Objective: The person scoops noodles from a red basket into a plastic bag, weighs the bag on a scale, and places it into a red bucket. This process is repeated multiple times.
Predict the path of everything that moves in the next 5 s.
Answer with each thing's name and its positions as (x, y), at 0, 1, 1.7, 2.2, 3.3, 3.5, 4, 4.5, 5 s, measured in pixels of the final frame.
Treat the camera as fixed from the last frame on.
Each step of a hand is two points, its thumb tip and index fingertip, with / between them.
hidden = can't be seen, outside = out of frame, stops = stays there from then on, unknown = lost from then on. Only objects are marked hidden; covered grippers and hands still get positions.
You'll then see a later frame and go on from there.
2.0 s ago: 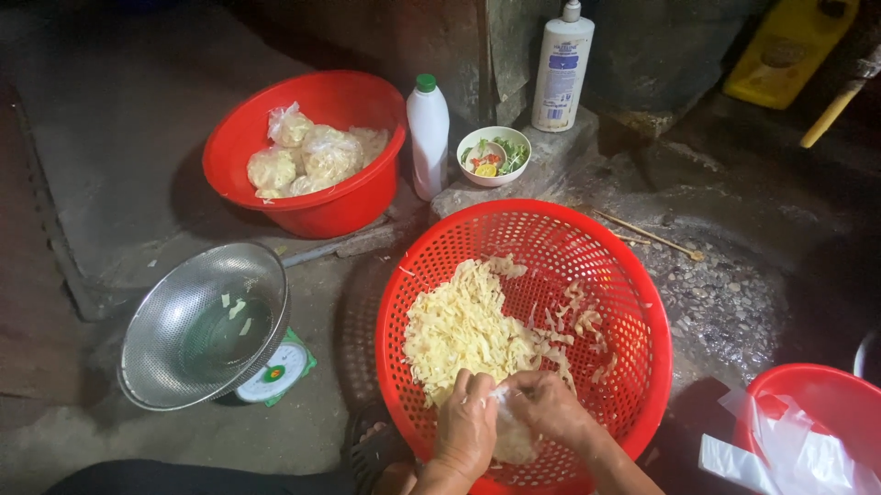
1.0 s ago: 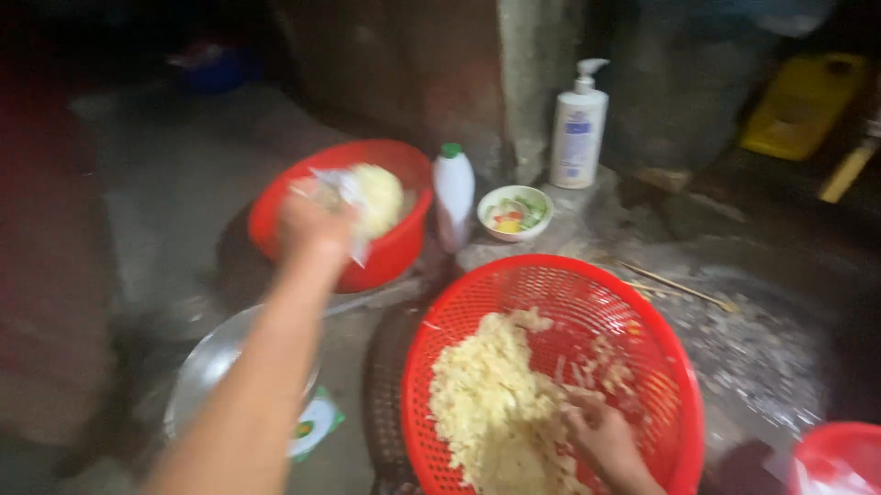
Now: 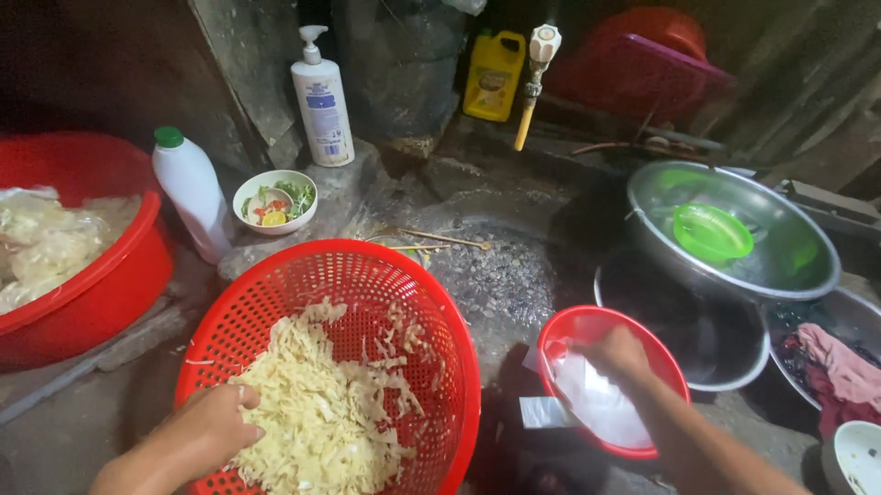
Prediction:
clear plastic bag: (585, 385) (623, 333) (338, 385) (319, 437) outside outside outside outside outside
left hand: (253, 435)/(253, 405) (430, 402)/(425, 395) (289, 401)/(266, 363) (270, 439)/(275, 428) (86, 488)/(124, 479) outside outside outside outside
right hand: (569, 346)/(588, 348) (611, 304)/(605, 322) (367, 378)/(374, 386) (310, 414)/(320, 411) (335, 417)/(339, 405) (320, 406)/(318, 342) (256, 422)/(261, 397) (222, 440)/(228, 385) (319, 411)/(294, 406)

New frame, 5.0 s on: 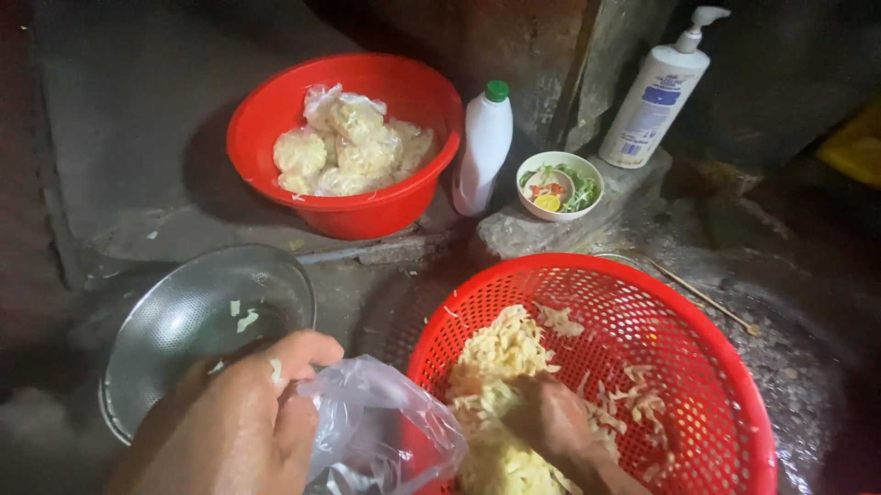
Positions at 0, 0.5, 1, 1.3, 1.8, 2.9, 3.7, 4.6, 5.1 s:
clear plastic bag: (374, 429) (432, 460) (491, 459) (497, 473) (500, 416) (548, 459) (567, 455) (543, 487) (493, 486)
handful of pale noodles: (507, 401) (532, 414) (576, 419) (613, 417) (634, 426) outside hidden hidden hidden
left hand: (293, 399)/(334, 357) (354, 395)/(375, 394) (424, 403)/(430, 401) (449, 399)/(463, 404) (450, 385)/(467, 394) outside (546, 455)/(536, 436) (498, 427)/(488, 411) (470, 415)/(464, 413)
right hand: (526, 413)/(501, 390) (521, 453)/(511, 401) (562, 452)/(567, 418) (584, 437)/(594, 409) (613, 441)/(623, 416) outside (568, 469)/(545, 424) (607, 424)/(588, 395) (555, 491)/(559, 458)

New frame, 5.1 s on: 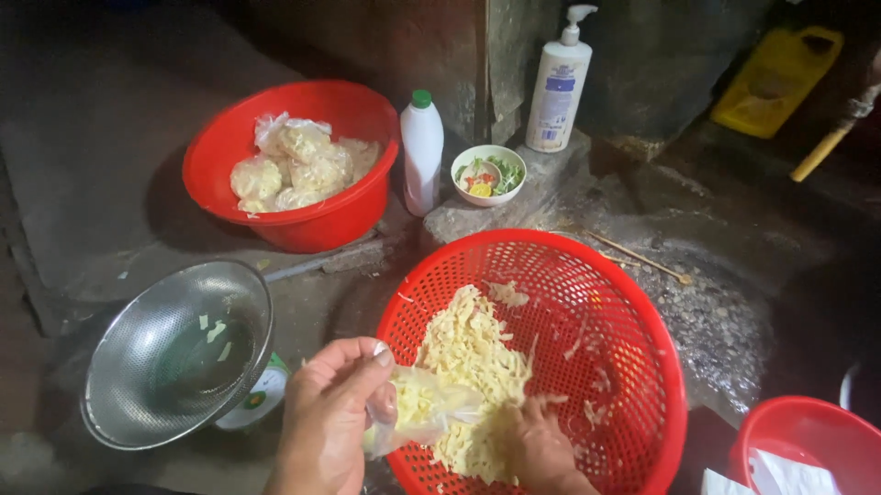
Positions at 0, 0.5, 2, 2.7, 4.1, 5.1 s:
clear plastic bag: (417, 407) (460, 410) (468, 414) (473, 393) (159, 332) (192, 345)
left hand: (392, 353)/(389, 353) (433, 376)/(432, 363) (439, 380)/(442, 366) (418, 370)/(416, 353) (97, 277)/(78, 272) (179, 307)/(139, 309)
right hand: (511, 436)/(513, 409) (532, 376)/(555, 392) (513, 395)/(509, 403) (525, 353)/(521, 364) (524, 398)/(531, 412) (516, 415)/(514, 433)

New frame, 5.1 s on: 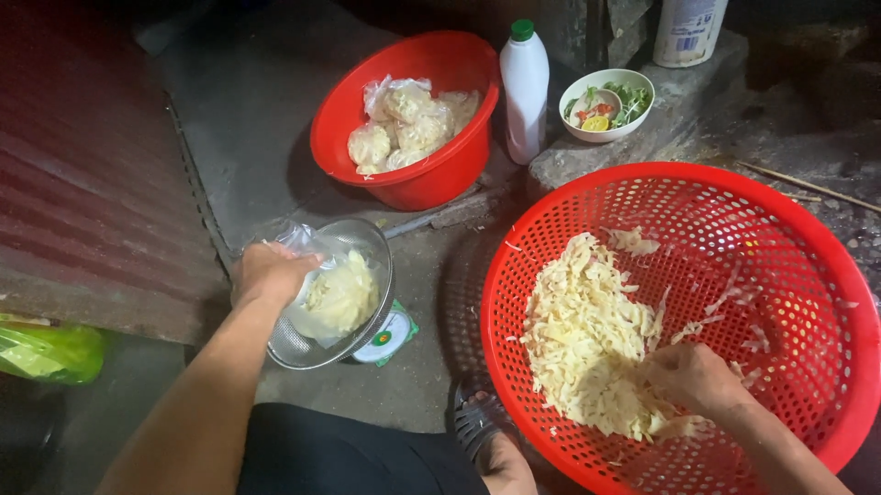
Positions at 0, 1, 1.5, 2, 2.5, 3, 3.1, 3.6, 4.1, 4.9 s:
clear plastic bag: (335, 290) (337, 287) (334, 290) (209, 211) (623, 341) (620, 375) (625, 373) (641, 385) (689, 378) (685, 414)
left hand: (323, 257)/(295, 260) (294, 247)/(230, 243) (286, 236)/(282, 234) (163, 149)/(173, 160) (581, 312)/(581, 329) (572, 348)/(582, 315) (585, 348)/(599, 312) (623, 376)/(622, 337) (680, 343)/(700, 361) (692, 399)/(700, 376)
right hand: (644, 370)/(642, 389) (623, 369)/(644, 403) (640, 365)/(652, 374) (632, 368)/(649, 376) (686, 317)/(670, 293) (652, 343)/(661, 353) (648, 359)/(628, 321) (621, 357)/(620, 370) (711, 338)/(695, 346) (678, 352)/(640, 346)

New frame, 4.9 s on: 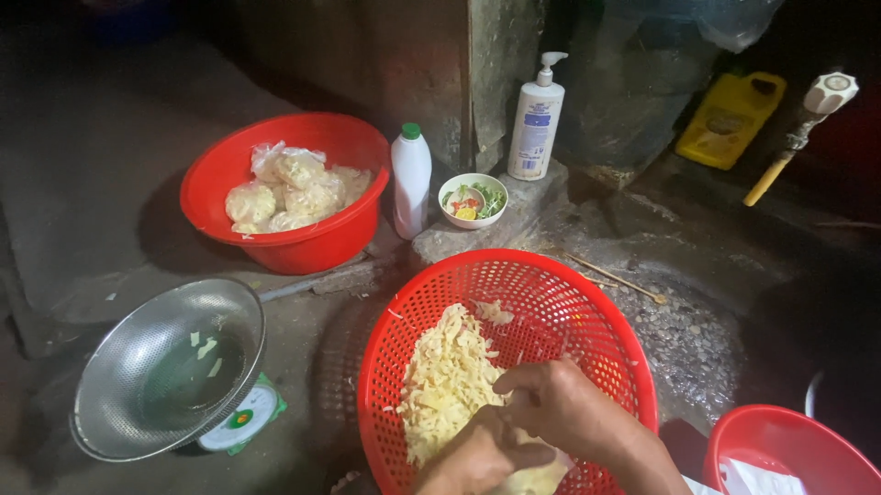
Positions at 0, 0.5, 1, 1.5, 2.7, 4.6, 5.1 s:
clear plastic bag: (530, 467) (509, 431) (480, 431) (507, 449) (506, 432) (494, 440) (472, 402)
left hand: (534, 452)/(539, 431) (508, 391)/(491, 409) (499, 401)/(496, 386) (476, 391)/(485, 387) (491, 404)/(491, 411) (474, 438)/(464, 441) (449, 381)/(458, 381)
right hand: (522, 410)/(494, 406) (518, 407)/(502, 409) (498, 413)/(497, 411) (487, 418)/(489, 431) (521, 387)/(518, 418) unknown

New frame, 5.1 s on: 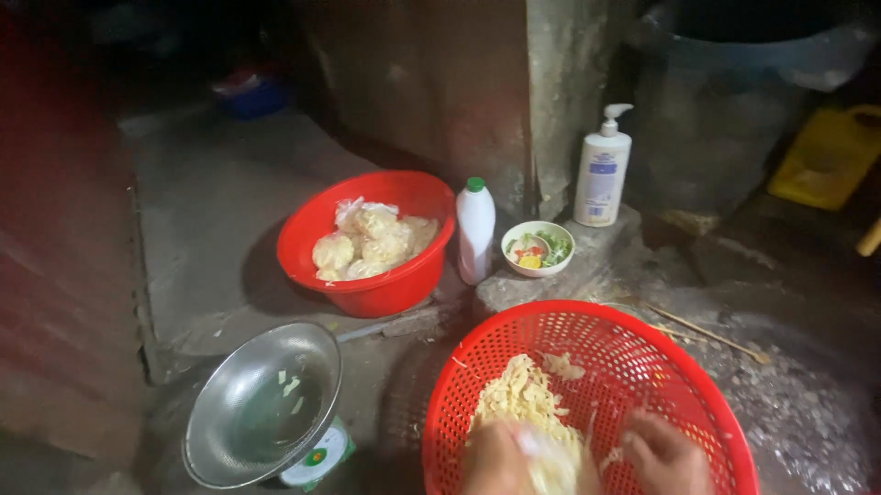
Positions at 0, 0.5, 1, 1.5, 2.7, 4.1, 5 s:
clear plastic bag: (553, 465) (433, 245) stops
empty clear plastic bag: hidden hidden outside outside outside (532, 404) (681, 476)
right hand: (630, 440)/(630, 419) outside outside outside outside (671, 417)/(671, 428) (742, 400)/(731, 419)

